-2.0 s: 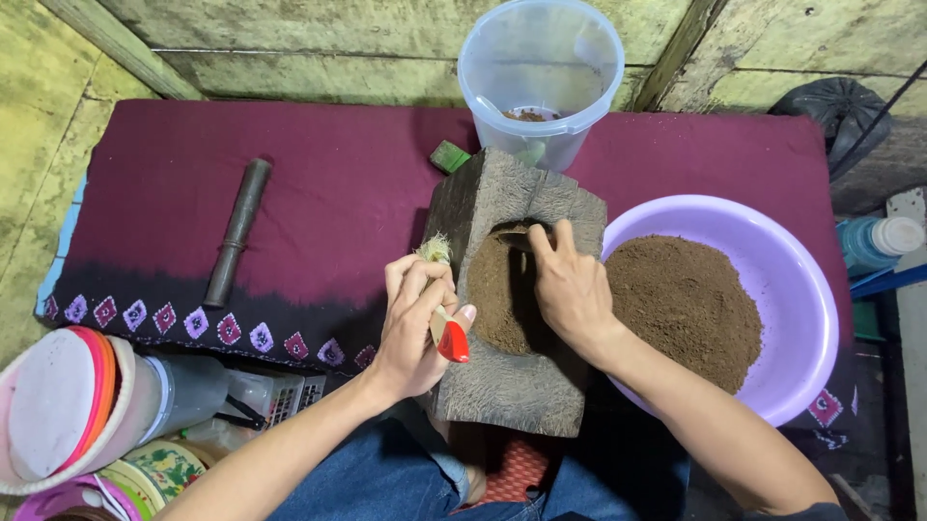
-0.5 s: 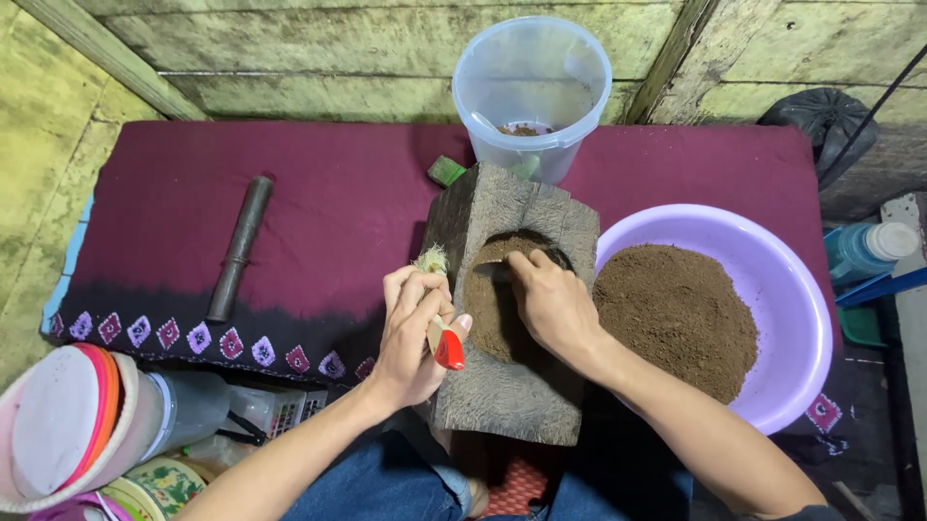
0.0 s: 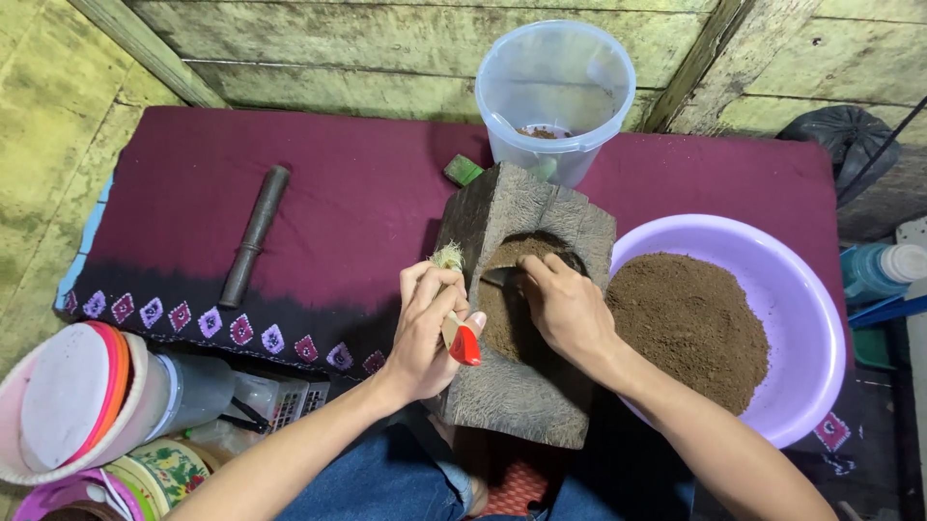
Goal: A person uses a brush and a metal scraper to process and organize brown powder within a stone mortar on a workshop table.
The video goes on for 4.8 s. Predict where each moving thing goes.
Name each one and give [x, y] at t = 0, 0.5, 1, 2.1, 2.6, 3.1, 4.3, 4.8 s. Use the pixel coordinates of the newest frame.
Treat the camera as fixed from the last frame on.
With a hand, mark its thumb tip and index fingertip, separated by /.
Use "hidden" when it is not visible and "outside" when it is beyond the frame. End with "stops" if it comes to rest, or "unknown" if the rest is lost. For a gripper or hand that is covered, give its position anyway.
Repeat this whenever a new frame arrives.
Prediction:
metal spoon scraper: [501, 276] [511, 311] [503, 294] [508, 297] [504, 277] [514, 283] [502, 308] [512, 259]
right hand: [525, 281]/[524, 276] [538, 313]/[538, 313] [523, 312]/[530, 306] [540, 306]/[540, 300] [524, 291]/[527, 291] [538, 287]/[543, 284] [519, 310]/[527, 307] [534, 268]/[539, 265]

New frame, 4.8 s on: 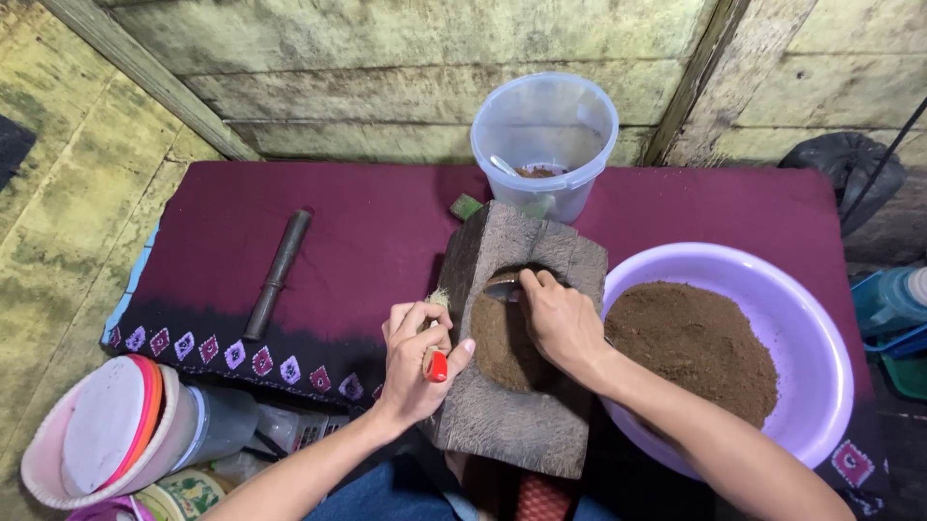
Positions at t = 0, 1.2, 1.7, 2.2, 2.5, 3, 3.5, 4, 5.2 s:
metal spoon scraper: [504, 289] [499, 311] [513, 304] [492, 349] [496, 308] [495, 342] [490, 344] [490, 310] [499, 295]
left hand: [470, 343]/[435, 366] [469, 342]/[434, 364] [451, 309]/[450, 344] [468, 319]/[449, 354] [475, 326]/[443, 360] stops
right hand: [525, 298]/[530, 295] [531, 312]/[522, 310] [543, 307]/[541, 301] [529, 351]/[515, 345] [514, 310]/[522, 313] [522, 332]/[520, 340] [517, 345]/[516, 348] [503, 313]/[511, 318] [515, 297]/[525, 301]

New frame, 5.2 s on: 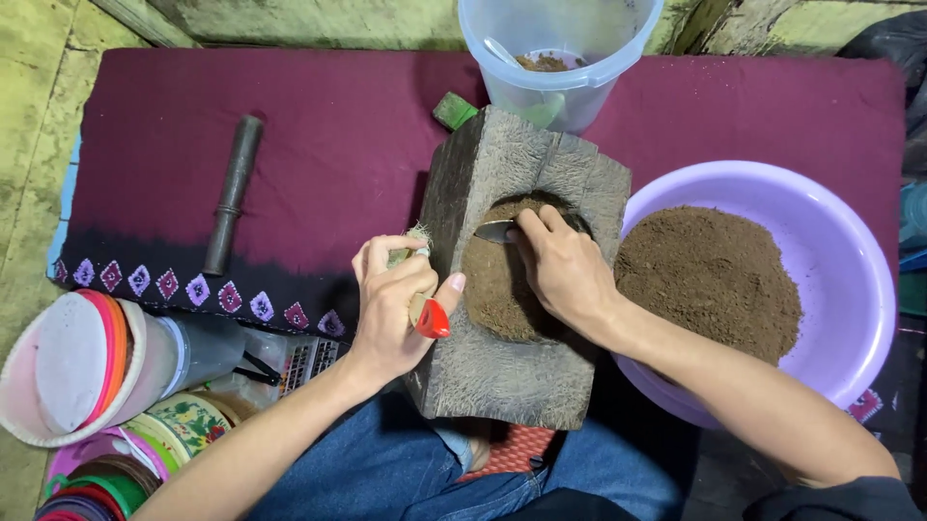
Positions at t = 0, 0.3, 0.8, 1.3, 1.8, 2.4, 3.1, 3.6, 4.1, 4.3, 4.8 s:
metal spoon scraper: [495, 230] [492, 274] [485, 266] [492, 233] [492, 294] [492, 306] [491, 279] [492, 253] [492, 252] [499, 263] [495, 256]
right hand: [516, 234]/[527, 238] [512, 276]/[526, 279] [503, 276]/[511, 279] [509, 244]/[519, 243] [528, 295]/[524, 290] [521, 295]/[521, 297] [518, 289]/[516, 281] [521, 267]/[525, 263] [523, 260]/[524, 258] [537, 274]/[530, 264] [539, 262]/[519, 251]

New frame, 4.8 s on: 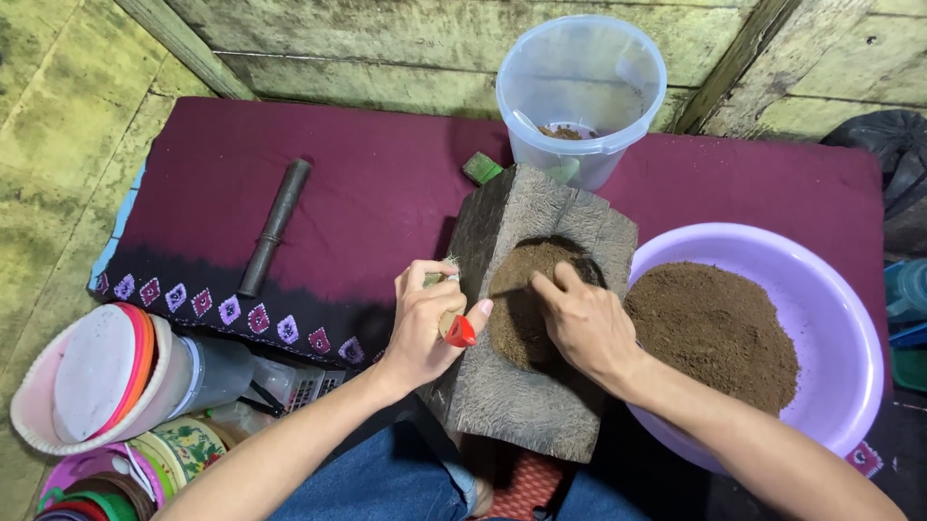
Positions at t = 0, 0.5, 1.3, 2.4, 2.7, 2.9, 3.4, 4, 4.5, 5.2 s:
metal spoon scraper: [514, 291] [515, 285] [514, 301] [514, 283] [513, 296] [512, 277] [513, 277] [511, 280] [516, 267] [511, 287]
right hand: [554, 299]/[536, 288] [562, 290]/[536, 280] [553, 308]/[538, 300] [557, 291]/[536, 278] [559, 301]/[529, 284] [555, 291]/[536, 274] [555, 297]/[543, 284] [542, 289]/[532, 292] [533, 282]/[538, 286] [526, 296]/[537, 303]

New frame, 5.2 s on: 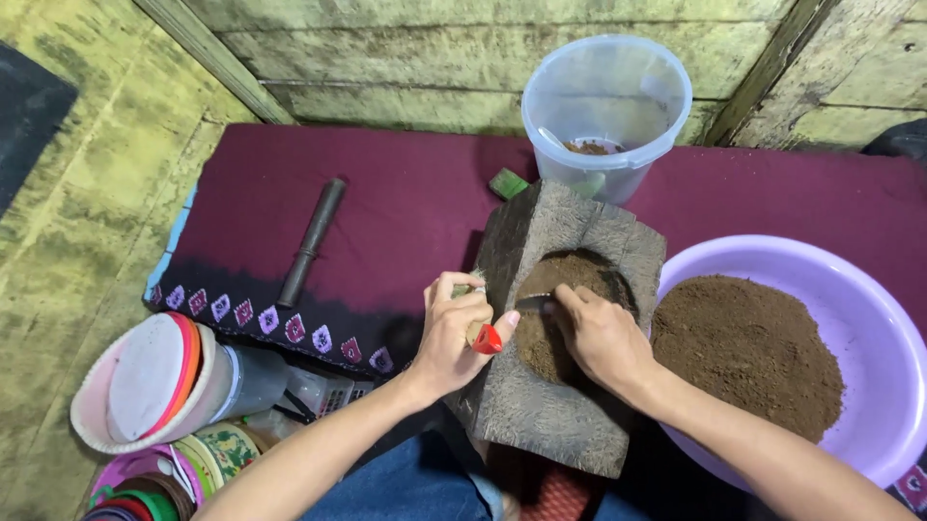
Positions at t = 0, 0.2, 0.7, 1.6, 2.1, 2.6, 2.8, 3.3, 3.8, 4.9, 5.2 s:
metal spoon scraper: [536, 300] [539, 329] [535, 331] [550, 296] [533, 331] [551, 267] [537, 322] [556, 271] [563, 303] [568, 278] [557, 342]
right hand: [551, 309]/[562, 316] [568, 338]/[576, 337] [555, 333]/[567, 343] [576, 312]/[574, 306] [558, 337]/[558, 339] [564, 289]/[570, 291] [560, 334]/[558, 334] [589, 289]/[587, 286] [598, 320]/[598, 309] [599, 295]/[596, 296] [590, 347]/[591, 350]

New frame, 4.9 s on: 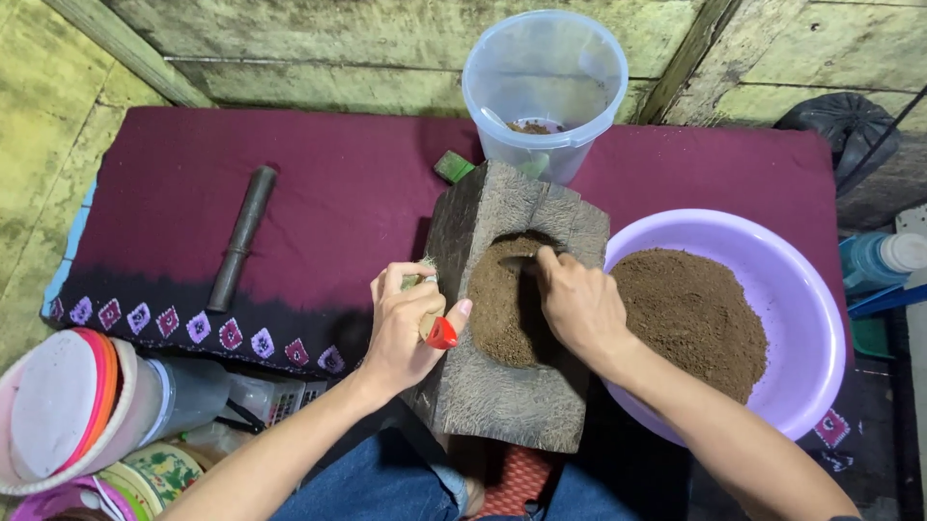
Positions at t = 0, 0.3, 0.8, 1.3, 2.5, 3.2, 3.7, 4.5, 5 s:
metal spoon scraper: [520, 260] [513, 326] [526, 273] [512, 267] [507, 305] [510, 291] [508, 279] [510, 266] [509, 293]
right hand: [551, 275]/[548, 276] [546, 327]/[546, 331] [556, 292]/[553, 287] [534, 277]/[544, 281] [538, 310]/[533, 313] [541, 302]/[539, 303] [538, 288]/[541, 289] [541, 278]/[543, 277] [545, 300]/[543, 301]

